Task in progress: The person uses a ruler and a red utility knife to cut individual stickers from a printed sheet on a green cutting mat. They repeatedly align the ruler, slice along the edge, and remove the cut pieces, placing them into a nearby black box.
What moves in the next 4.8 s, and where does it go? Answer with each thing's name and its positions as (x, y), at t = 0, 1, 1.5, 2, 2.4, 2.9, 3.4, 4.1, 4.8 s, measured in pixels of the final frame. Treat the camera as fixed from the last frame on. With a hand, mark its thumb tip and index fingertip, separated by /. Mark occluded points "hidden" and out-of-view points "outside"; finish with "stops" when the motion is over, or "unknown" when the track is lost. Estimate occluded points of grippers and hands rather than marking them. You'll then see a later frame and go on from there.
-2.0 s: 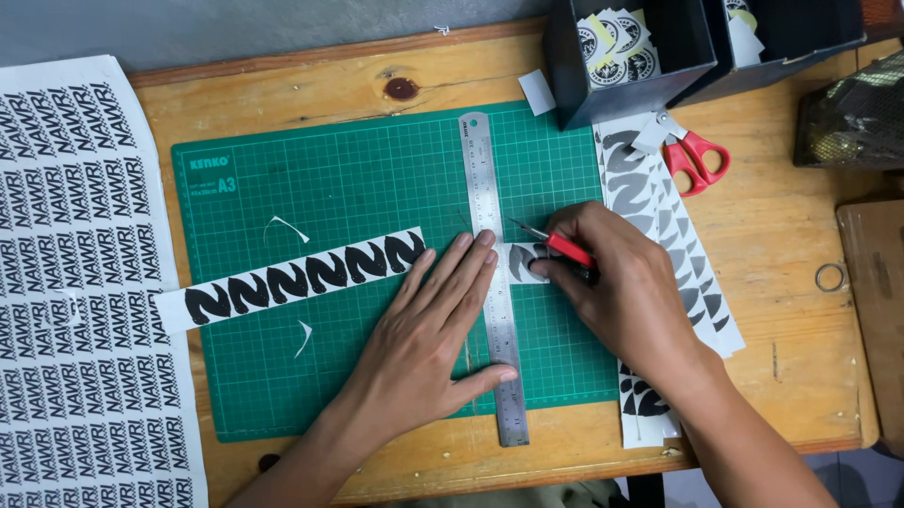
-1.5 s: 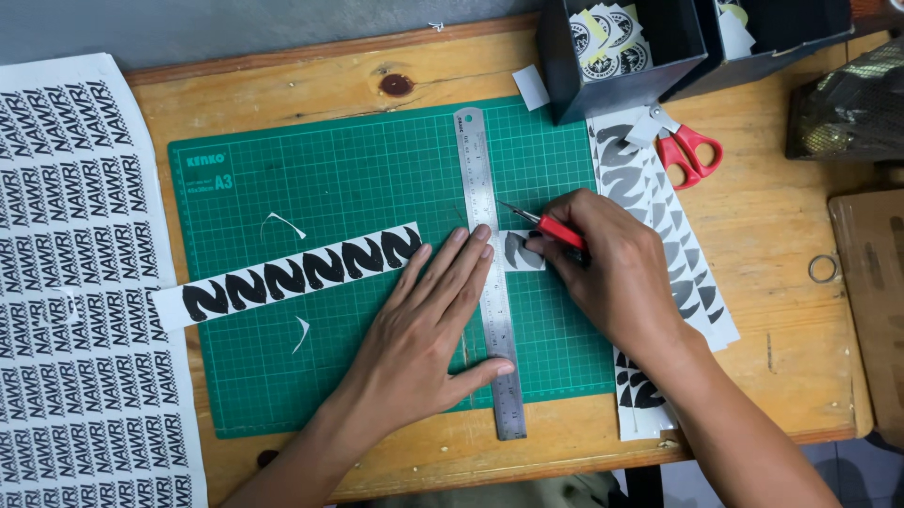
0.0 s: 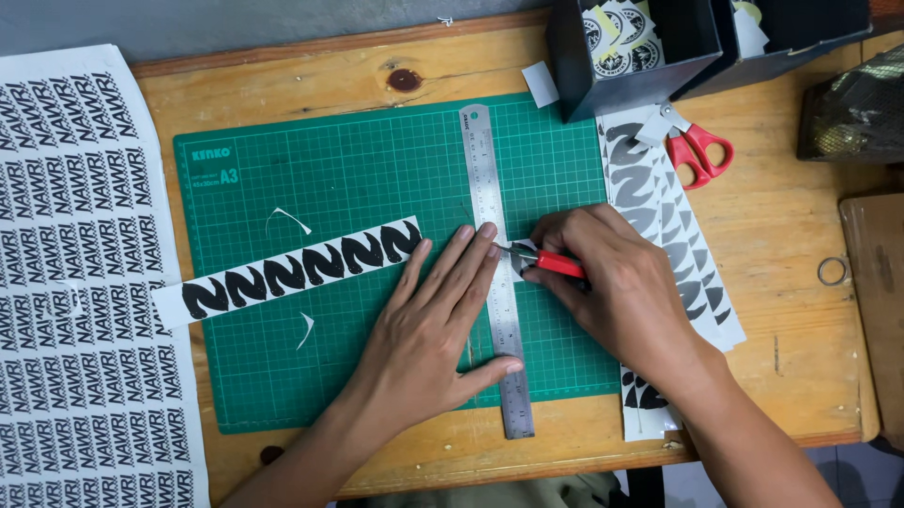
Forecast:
red utility knife: (557, 262) (569, 249) (616, 207) (614, 206) (612, 205) (611, 205) (591, 219) (569, 244) (568, 243)
right hand: (527, 269)/(562, 259) (543, 258)/(562, 252) (580, 227)/(601, 221) (581, 226)/(593, 213) (578, 227)/(592, 211) (577, 227)/(594, 211) (557, 244)/(569, 219) (538, 259)/(562, 248) (538, 258)/(561, 247)

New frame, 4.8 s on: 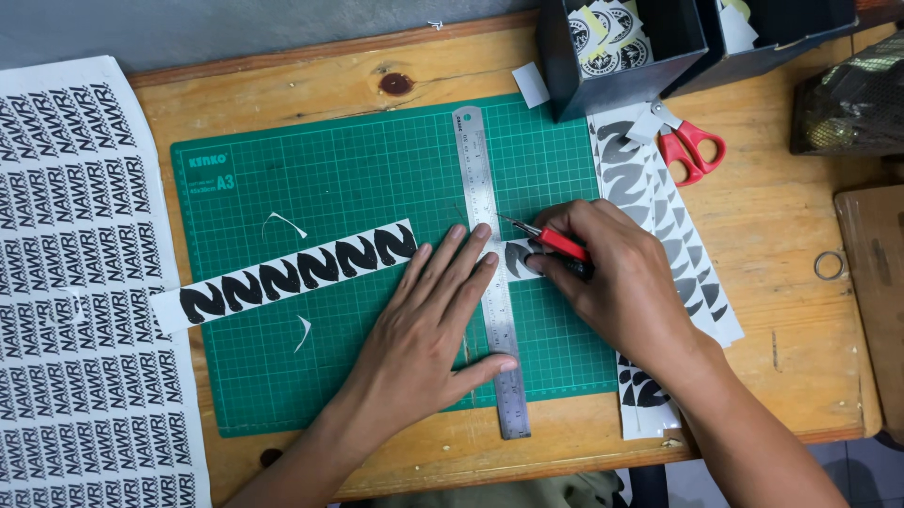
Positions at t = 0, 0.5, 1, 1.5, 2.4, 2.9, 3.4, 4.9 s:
steel ruler: (492, 272) (491, 272) (491, 273) (488, 274) (483, 281) (481, 284) (480, 283) (469, 291)
red utility knife: (561, 243) (561, 242) (561, 242) (613, 207) (509, 286) (498, 289) (507, 323) (567, 201)
single black N sticker: (523, 260) (522, 259) (522, 259) (524, 261) (524, 261) (524, 261) (524, 261) (531, 288)
left hand: (522, 359)/(499, 253) (522, 360)/(499, 253) (522, 359)/(499, 253) (519, 357)/(498, 257) (508, 359)/(490, 266) (489, 346)/(488, 267) (503, 355)/(488, 266) (512, 387)/(518, 314)
right hand: (532, 258)/(554, 246) (530, 259)/(555, 245) (529, 259)/(553, 245) (577, 230)/(580, 201) (499, 327)/(523, 255) (498, 321)/(510, 253) (504, 370)/(520, 298) (543, 297)/(508, 217)

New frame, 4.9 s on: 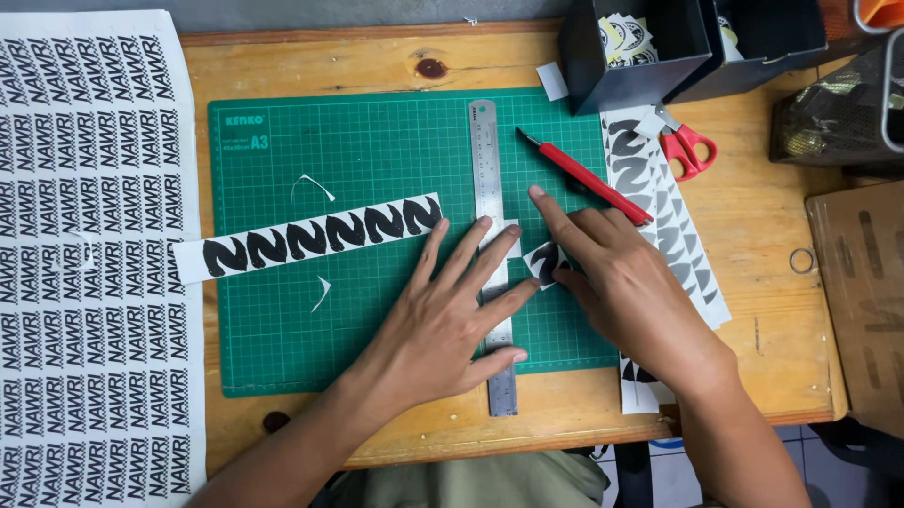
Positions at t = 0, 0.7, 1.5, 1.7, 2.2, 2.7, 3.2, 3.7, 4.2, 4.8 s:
single black N sticker: (547, 264) (547, 265) (548, 264) (547, 262) (545, 255) (550, 256) (520, 283) (508, 275) (623, 154) (761, 29)
left hand: (526, 354)/(537, 284) (530, 354)/(534, 283) (537, 369)/(545, 291) (538, 366)/(545, 285) (530, 307)/(514, 230) (539, 342)/(549, 284) (521, 289)/(506, 277) (495, 276)/(478, 294) (527, 302)/(530, 294) (531, 303)/(532, 288)
right hand: (557, 272)/(534, 192) (544, 287)/(523, 209) (555, 282)/(555, 236) (556, 280)/(557, 241) (553, 256)/(554, 258) (555, 274)/(548, 229) (538, 273)/(544, 279) (522, 297)/(530, 290) (649, 158)/(649, 132) (783, 63)/(780, 46)

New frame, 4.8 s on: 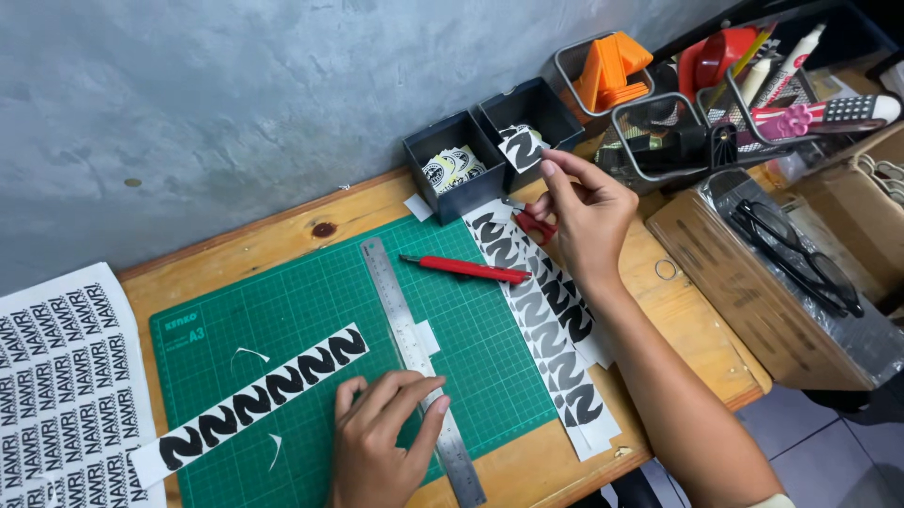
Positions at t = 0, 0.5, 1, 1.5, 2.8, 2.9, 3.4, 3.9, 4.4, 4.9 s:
steel ruler: (420, 367) (420, 367) (420, 367) (418, 368) (400, 381) (401, 381) (401, 379) (402, 379) (403, 376) (409, 367)
red utility knife: (469, 268) (469, 268) (469, 268) (469, 268) (449, 275) (449, 270) (446, 282) (449, 266) stops
strip of black N stickers: (256, 402) (256, 402) (253, 401) (248, 404) (324, 382) (328, 380) (328, 373) (342, 363) stops
small white paper offcut: (428, 337) (428, 337) (426, 339) (427, 336) (304, 237) stops
left hand: (446, 397)/(444, 383) (432, 391)/(428, 377) (381, 376)/(369, 340) (443, 416)/(412, 350) (432, 395)/(375, 328) (423, 399)/(386, 334) (393, 382)/(355, 325) (419, 392)/(366, 347) (438, 390)/(397, 323) (431, 407)/(384, 323)
right hand: (545, 163)/(541, 152) (542, 177)/(533, 161) (418, 362)/(445, 341) (421, 349)/(415, 313) (464, 294)/(465, 273) (469, 291)/(469, 271) (437, 335)/(451, 273) (437, 311)/(456, 259) stops

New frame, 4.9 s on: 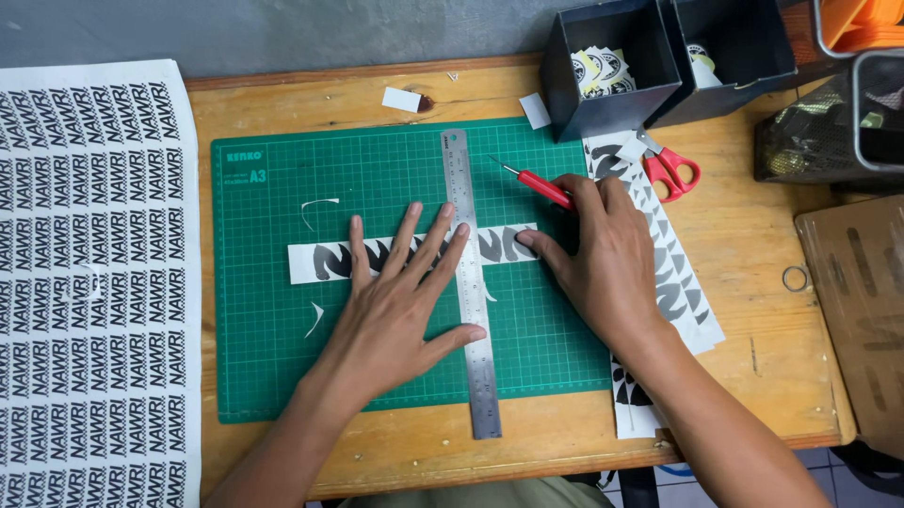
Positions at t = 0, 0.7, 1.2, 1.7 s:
steel ruler: (470, 282) (491, 272) stops
red utility knife: (551, 192) (548, 198) (566, 212) (565, 201)
left hand: (486, 331)/(468, 227) (508, 316)/(489, 221) stops
right hand: (520, 233)/(560, 186) (519, 234)/(554, 188) (540, 229)/(560, 208) (557, 225)/(568, 211)

